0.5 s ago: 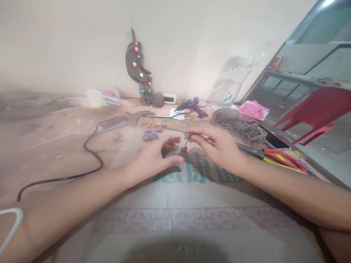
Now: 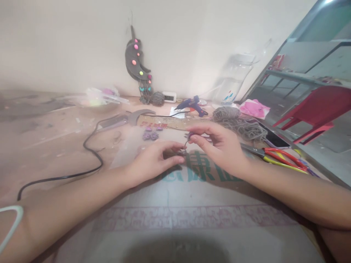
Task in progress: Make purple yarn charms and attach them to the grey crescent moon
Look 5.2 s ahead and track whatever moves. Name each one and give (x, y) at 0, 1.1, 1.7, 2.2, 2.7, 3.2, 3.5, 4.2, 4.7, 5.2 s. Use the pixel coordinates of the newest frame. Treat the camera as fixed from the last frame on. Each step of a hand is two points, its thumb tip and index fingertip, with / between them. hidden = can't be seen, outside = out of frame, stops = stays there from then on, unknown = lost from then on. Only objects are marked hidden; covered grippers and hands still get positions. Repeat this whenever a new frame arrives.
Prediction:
purple heart and flower yarn charm: (185, 145) (182, 147) (180, 147) (182, 149) (182, 151) (179, 143) (178, 143) (197, 127) (193, 133) (183, 126)
left hand: (185, 158)/(185, 151) (179, 149)/(176, 151) (181, 148)/(174, 152) (181, 152)/(177, 156) (181, 153)/(178, 156) (177, 144)/(179, 146) (177, 142)/(178, 145) (178, 146)/(178, 141) (155, 125)/(157, 127) (160, 124)/(158, 125)
right hand: (192, 137)/(187, 131) (186, 146)/(184, 144) (186, 147)/(181, 147) (183, 151)/(183, 144) (183, 150)/(184, 151) (178, 157)/(174, 139) (185, 142)/(178, 142) (197, 124)/(194, 119) (192, 125)/(188, 129) (181, 113)/(180, 118)

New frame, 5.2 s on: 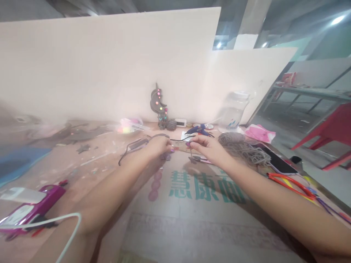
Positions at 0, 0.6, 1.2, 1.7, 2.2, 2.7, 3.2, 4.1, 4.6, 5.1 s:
purple heart and flower yarn charm: (190, 152) (200, 125) (195, 134) (191, 147) (191, 150) (188, 152) (194, 152) (196, 148) (194, 149) (189, 158)
purple heart and flower yarn charm: (170, 152) (180, 124) (186, 130) (178, 146) (169, 152) (171, 144) (170, 140) (176, 131) (178, 140) (178, 141)
left hand: (173, 147)/(171, 147) (180, 121)/(181, 126) (189, 126)/(189, 129) (181, 138)/(181, 138) (174, 147)/(176, 146) (173, 140)/(171, 139) (175, 136)/(173, 133) (174, 129)/(174, 129) (178, 139)/(178, 136) (179, 137)/(176, 135)
right hand: (189, 143)/(188, 146) (203, 121)/(199, 130) (197, 127)/(195, 130) (190, 139)/(190, 142) (191, 144)/(190, 144) (187, 147)/(191, 145) (191, 147)/(195, 146) (195, 142)/(197, 142) (194, 142)/(195, 141) (191, 148)/(188, 148)

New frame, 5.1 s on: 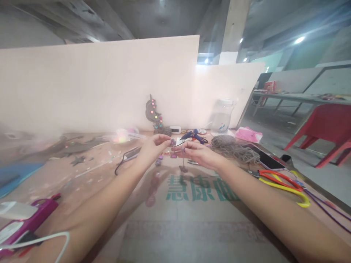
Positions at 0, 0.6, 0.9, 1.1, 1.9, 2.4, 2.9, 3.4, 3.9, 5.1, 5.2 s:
purple heart and flower yarn charm: (183, 158) (182, 153) (186, 148) (184, 149) (183, 158) (180, 159) (179, 163) (183, 164) (184, 161) (177, 157) (177, 158)
purple heart and flower yarn charm: (173, 144) (169, 147) (179, 151) (178, 153) (174, 161) (173, 156) (173, 157) (167, 154) (173, 162) (168, 152) (169, 152)
left hand: (173, 139)/(170, 139) (172, 147)/(177, 144) (180, 154)/(183, 148) (178, 152)/(181, 149) (174, 157)/(173, 160) (173, 148)/(174, 147) (170, 152)/(170, 154) (165, 153)/(167, 154) (169, 159)/(169, 159) (175, 154)/(177, 151) (175, 154)/(178, 151)
right hand: (184, 148)/(181, 149) (182, 146)/(182, 147) (186, 142)/(180, 144) (184, 144)/(180, 144) (181, 151)/(184, 151) (181, 154)/(181, 154) (179, 160)/(180, 159) (182, 159)/(184, 159) (181, 155)/(184, 154) (178, 146)/(177, 155) (177, 147)/(177, 157)

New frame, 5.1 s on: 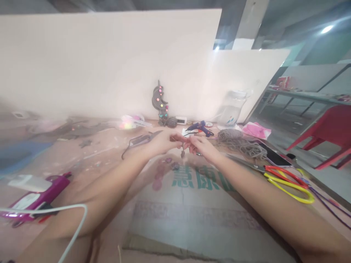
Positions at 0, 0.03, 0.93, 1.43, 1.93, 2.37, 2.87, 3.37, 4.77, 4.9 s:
purple heart and flower yarn charm: (184, 148) (183, 150) (184, 160) stops
purple heart and flower yarn charm: (175, 142) (176, 143) (172, 164) stops
plain grey crescent moon: hidden hidden (163, 131) (163, 131) (163, 131) (163, 131) (163, 131) hidden (206, 182) (206, 182)
left hand: (182, 145)/(185, 142) (183, 145)/(185, 142) (153, 128)/(151, 134) (160, 136)/(158, 133) (157, 136)/(155, 134) (163, 142)/(163, 144) (154, 139)/(152, 135) unknown
right hand: (186, 137)/(183, 147) (185, 139)/(184, 148) (197, 157)/(197, 162) (206, 159)/(211, 167) (205, 162)/(207, 169) (204, 163)/(208, 169) (204, 162)/(208, 169) (204, 163)/(208, 168) (236, 148)/(233, 140) (232, 151)/(228, 147)

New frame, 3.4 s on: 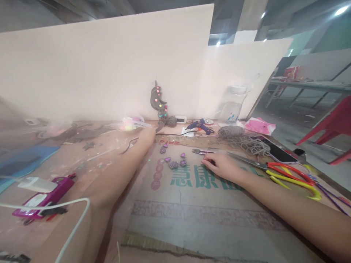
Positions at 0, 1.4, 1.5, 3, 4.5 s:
grey yarn strand: hidden (232, 142) (226, 144) (187, 140) (200, 162)
right hand: (203, 162)/(207, 167) (237, 146)/(234, 137) (233, 149)/(229, 145) (225, 134)/(221, 120) (203, 167)/(194, 157)

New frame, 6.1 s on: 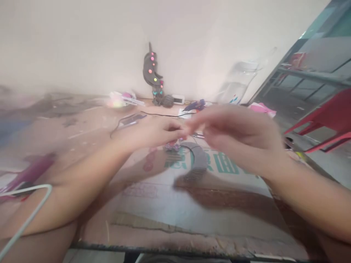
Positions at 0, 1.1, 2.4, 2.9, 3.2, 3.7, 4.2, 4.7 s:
purple heart and flower yarn charm: hidden (156, 125) (183, 134) (183, 129) (182, 127) (177, 125) (183, 126) (184, 126)
grey yarn strand: hidden (180, 127) (197, 147) (197, 157) stops
blue hot glue gun: (196, 106) (196, 106) (196, 106) (196, 106) (198, 105) (202, 100) (240, 107) (234, 116)

